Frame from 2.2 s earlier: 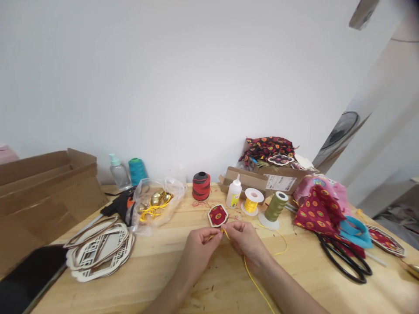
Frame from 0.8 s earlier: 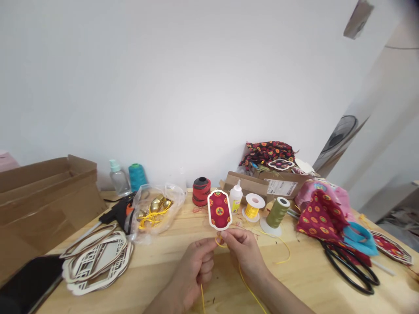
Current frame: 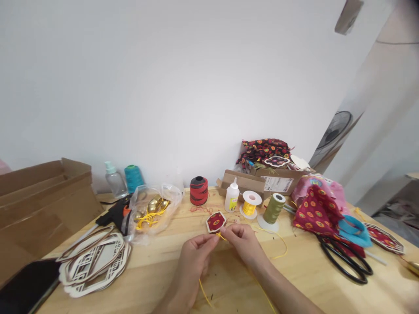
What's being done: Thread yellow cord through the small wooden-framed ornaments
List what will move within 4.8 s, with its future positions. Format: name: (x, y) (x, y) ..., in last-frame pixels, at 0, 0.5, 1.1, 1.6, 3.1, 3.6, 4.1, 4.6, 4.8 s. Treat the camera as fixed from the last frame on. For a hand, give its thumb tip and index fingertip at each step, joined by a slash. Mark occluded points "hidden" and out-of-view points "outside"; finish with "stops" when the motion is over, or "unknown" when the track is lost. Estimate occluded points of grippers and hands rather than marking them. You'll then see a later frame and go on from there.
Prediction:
small wooden-framed red fabric ornament: (216, 222) (216, 221) (219, 224) (219, 224) (214, 224) (216, 227) (216, 225) (210, 222) (206, 217)
length of yellow cord: (221, 235) (217, 235) (218, 236) (218, 237) (220, 244) (221, 244) (223, 241) (218, 237) (215, 233)
left hand: (218, 235)/(219, 238) (220, 238)/(223, 236) (222, 237)/(224, 243) (219, 237)/(222, 243) (221, 241)/(214, 236) (219, 241)/(213, 237) (220, 237)/(216, 235) (217, 235)/(213, 232) (217, 234)/(210, 232)
right hand: (222, 227)/(231, 244) (220, 236)/(212, 231) (221, 242)/(214, 239) (220, 241)/(219, 241) (219, 237)/(220, 247) unknown

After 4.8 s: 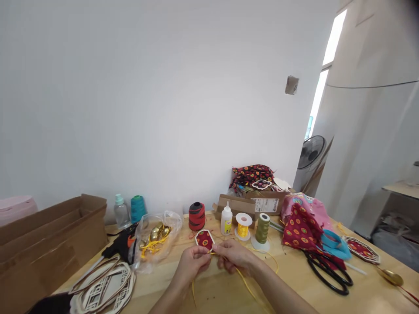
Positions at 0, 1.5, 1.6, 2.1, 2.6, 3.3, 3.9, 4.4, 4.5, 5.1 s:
small wooden-framed red fabric ornament: (205, 241) (206, 239) (207, 239) (207, 241) (208, 242) (211, 238) (216, 231) (217, 238) stops
left hand: (215, 255)/(209, 255) (212, 253)/(217, 252) (213, 253)/(217, 251) (214, 254)/(220, 254) (215, 255)/(220, 264) (217, 255)/(223, 255) (214, 250)/(218, 254) (216, 251)/(218, 257) stops

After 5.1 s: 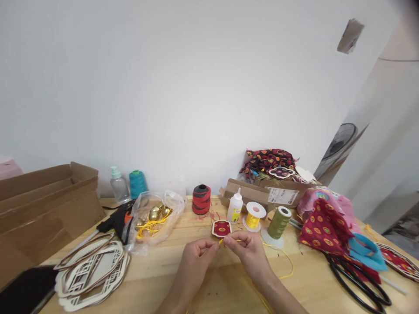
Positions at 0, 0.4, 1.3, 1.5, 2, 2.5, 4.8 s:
length of yellow cord: (221, 242) (222, 247) (220, 244) (221, 245) (223, 249) (223, 246) (224, 259)

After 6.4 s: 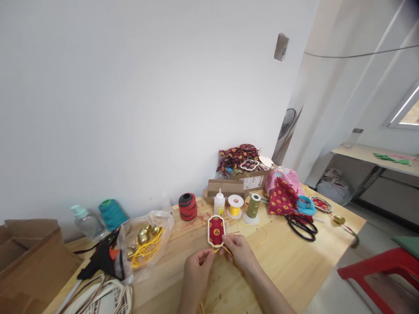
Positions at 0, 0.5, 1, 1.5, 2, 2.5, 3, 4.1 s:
length of yellow cord: (217, 249) (219, 248) (219, 251) (225, 252) (223, 249) (225, 248) (226, 249) (221, 250)
right hand: (222, 232)/(219, 248) (223, 230)/(222, 253) (221, 243)/(228, 256) (229, 234)/(230, 249) (230, 246)/(226, 250) (227, 237)/(222, 241) (231, 241)/(228, 253) (226, 248)/(222, 252)

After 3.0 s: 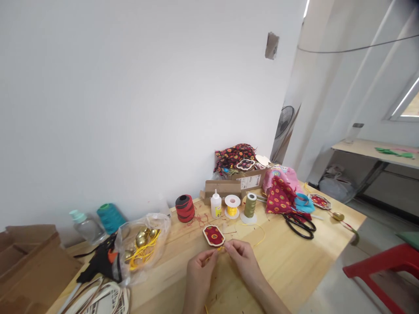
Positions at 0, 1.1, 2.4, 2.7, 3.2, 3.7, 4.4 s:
length of yellow cord: (221, 249) (215, 250) (212, 247) (212, 248) (214, 247) (220, 254) (213, 250)
left hand: (219, 251)/(220, 249) (215, 250)/(217, 249) (212, 249)/(208, 240) (213, 250)/(209, 239) (215, 251)/(211, 242) (214, 249)/(209, 242) (212, 250)/(211, 247)
right hand: (225, 242)/(222, 254) (221, 248)/(217, 253) (216, 248)/(215, 250) (216, 248)/(215, 251) (219, 246)/(217, 255) (266, 246)/(252, 260) (216, 252)/(220, 260)

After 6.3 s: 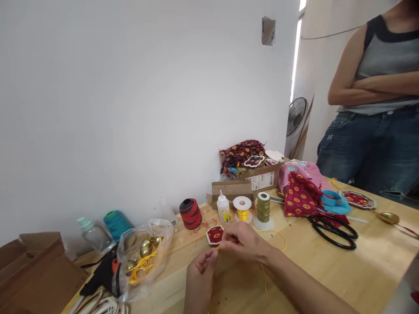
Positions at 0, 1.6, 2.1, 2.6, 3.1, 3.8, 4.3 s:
right hand: (219, 244)/(227, 249) (219, 235)/(221, 245) (218, 236)/(223, 248) (218, 237)/(221, 246) (217, 244)/(223, 252) (217, 240)/(223, 252) (217, 238)/(225, 250)

